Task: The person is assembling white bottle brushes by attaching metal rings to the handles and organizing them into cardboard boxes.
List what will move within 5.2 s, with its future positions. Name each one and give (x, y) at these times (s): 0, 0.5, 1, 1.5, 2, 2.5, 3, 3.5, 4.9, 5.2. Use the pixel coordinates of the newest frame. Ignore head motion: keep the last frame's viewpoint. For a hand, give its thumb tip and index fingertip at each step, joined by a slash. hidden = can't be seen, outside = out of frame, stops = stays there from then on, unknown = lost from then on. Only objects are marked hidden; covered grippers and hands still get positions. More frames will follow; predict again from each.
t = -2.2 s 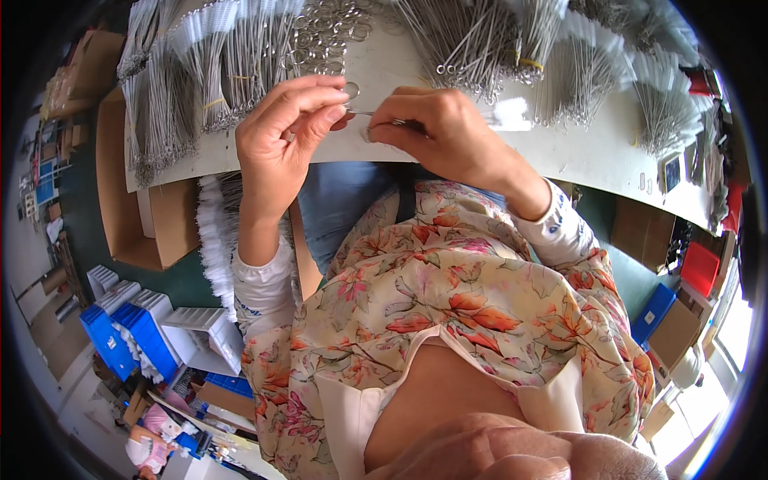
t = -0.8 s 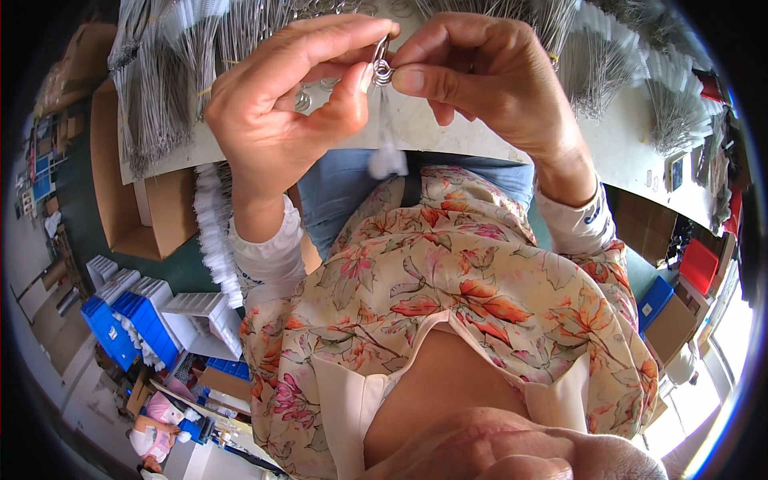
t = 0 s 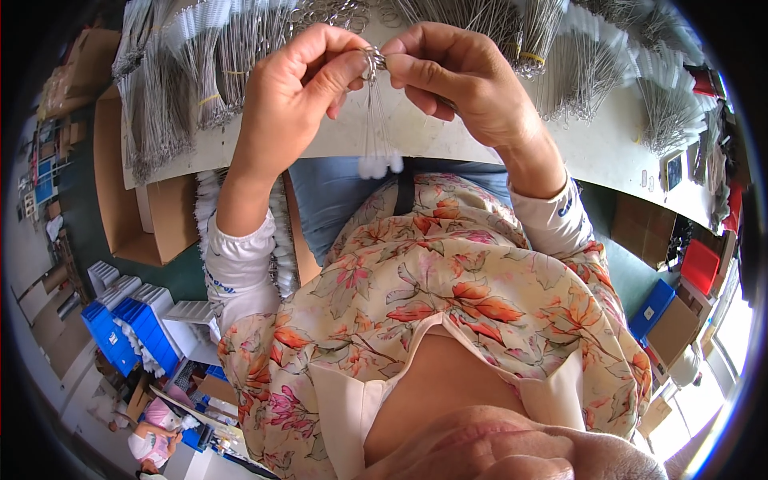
bunch of white wire-handled bottle brushes: (377, 122) (382, 121) (383, 138) (496, 133) (517, 185) (537, 185) (502, 163) (301, 321) (292, 308) (308, 282)
metal split ring: (371, 60) (366, 43) hidden hidden hidden hidden (565, 81) hidden (283, 305) (310, 284)
left hand: (360, 57)/(371, 60) (350, 29)/(361, 27) (367, 39)/(379, 45) (377, 170)/(381, 176) (370, 157)/(365, 154) (378, 201)/(390, 191) (393, 184)/(409, 174) (381, 204)/(383, 190) (275, 307)/(277, 301) (303, 279)/(310, 278)
right hand: (395, 63)/(384, 64) (391, 47)/(388, 58) (397, 48)/(392, 63) outside (622, 87)/(590, 88) (642, 123)/(613, 110) (607, 99)/(574, 88) (317, 311)/(283, 297) (288, 301)/(288, 298) (300, 170)/(308, 179)

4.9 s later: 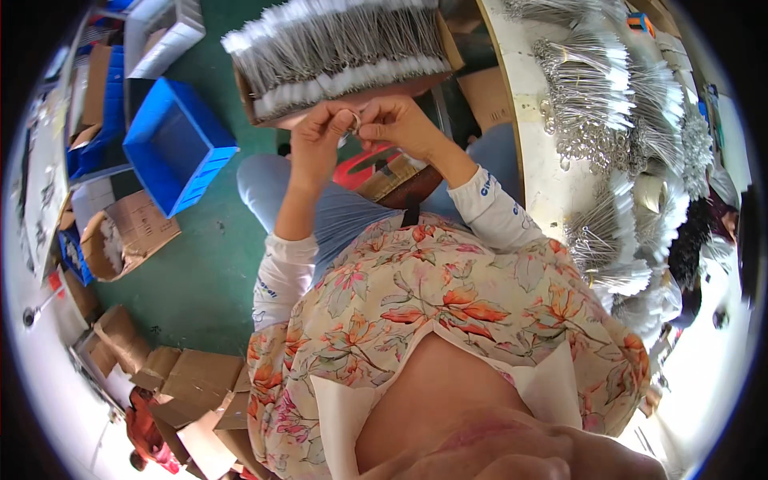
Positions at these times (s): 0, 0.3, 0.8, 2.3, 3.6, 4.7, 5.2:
bunch of white wire-handled bottle brushes: (350, 134) (365, 140) (330, 115) (350, 131) (353, 137) (602, 267) (593, 354)
metal split ring: (353, 121) (363, 144) (346, 134) hidden hidden (641, 234) (634, 355)
left hand: (349, 111)/(355, 111) (369, 134)/(371, 142) (350, 130)/(351, 135) (394, 129)/(396, 130) (412, 149)/(406, 155) (647, 241)/(645, 216) (637, 360)/(653, 355)
right hand: (364, 128)/(363, 127) (458, 110)/(450, 119) (475, 133)/(477, 133) (448, 135)/(450, 134) (452, 116)/(455, 111) (623, 250)/(634, 238) (625, 346)/(641, 345)

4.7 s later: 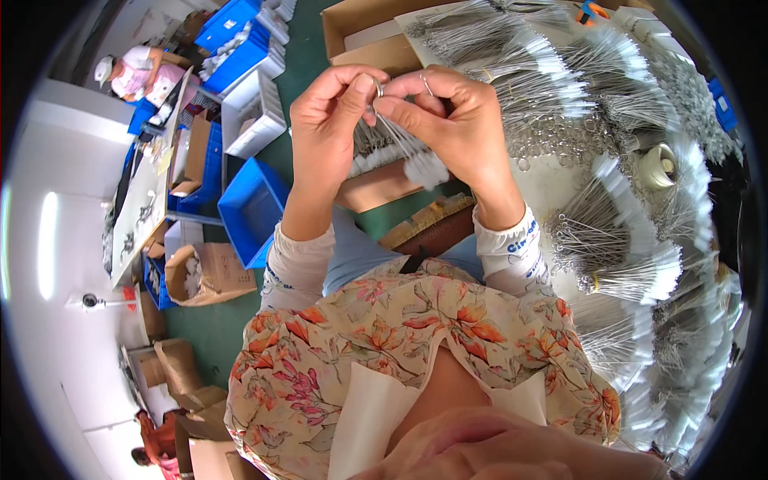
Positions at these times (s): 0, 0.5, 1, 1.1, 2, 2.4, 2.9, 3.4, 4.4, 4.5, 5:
bunch of white wire-handled bottle brushes: (406, 142) (420, 216) (464, 221) (481, 195) (351, 102) (318, 117) (328, 102) (341, 107) (359, 115) (362, 112) (361, 102)
metal split ring: (378, 89) (377, 142) (435, 144) (457, 144) (351, 100) (338, 97) (333, 100) (348, 90) (359, 91) (358, 93) (356, 84)
left hand: (362, 85)/(379, 80) (358, 132)/(374, 116) (422, 138)/(424, 127) (448, 141)/(449, 128) (346, 96)/(362, 93) (325, 101)/(329, 93) (326, 98)/(325, 84) (345, 87)/(348, 78) (357, 83)/(361, 81) stops
right hand: (385, 110)/(388, 97) (394, 155)/(397, 135) (446, 170)/(448, 144) (456, 163)/(463, 143) (355, 119)/(352, 105) (338, 112)/(339, 101) (337, 113)/(337, 103) (344, 103)/(347, 94) (358, 99)/(363, 91) (360, 96)/(366, 89) (364, 103)/(370, 99)

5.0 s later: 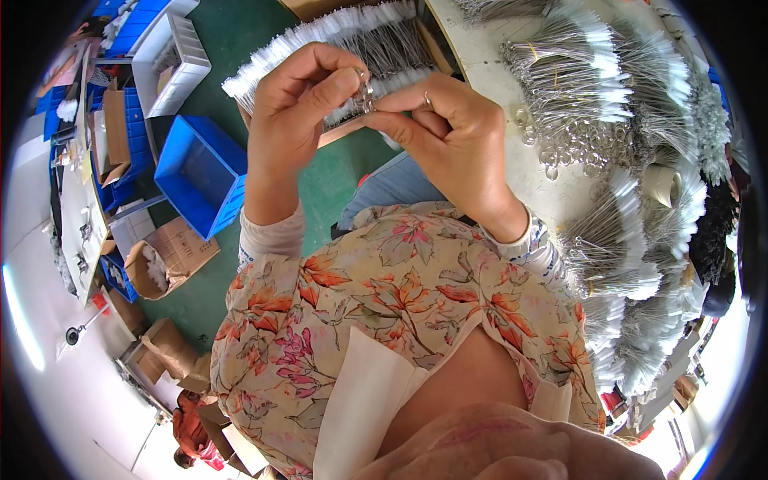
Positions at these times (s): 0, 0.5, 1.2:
bunch of white wire-handled bottle brushes: (377, 122) (375, 86) (390, 108)
metal split ring: (362, 84) (362, 64) (379, 57)
left hand: (355, 84)/(362, 75) (355, 66)/(371, 55) (365, 55)/(371, 38)
right hand: (381, 122)/(393, 118) (433, 81)/(430, 40) (407, 99)/(404, 81)

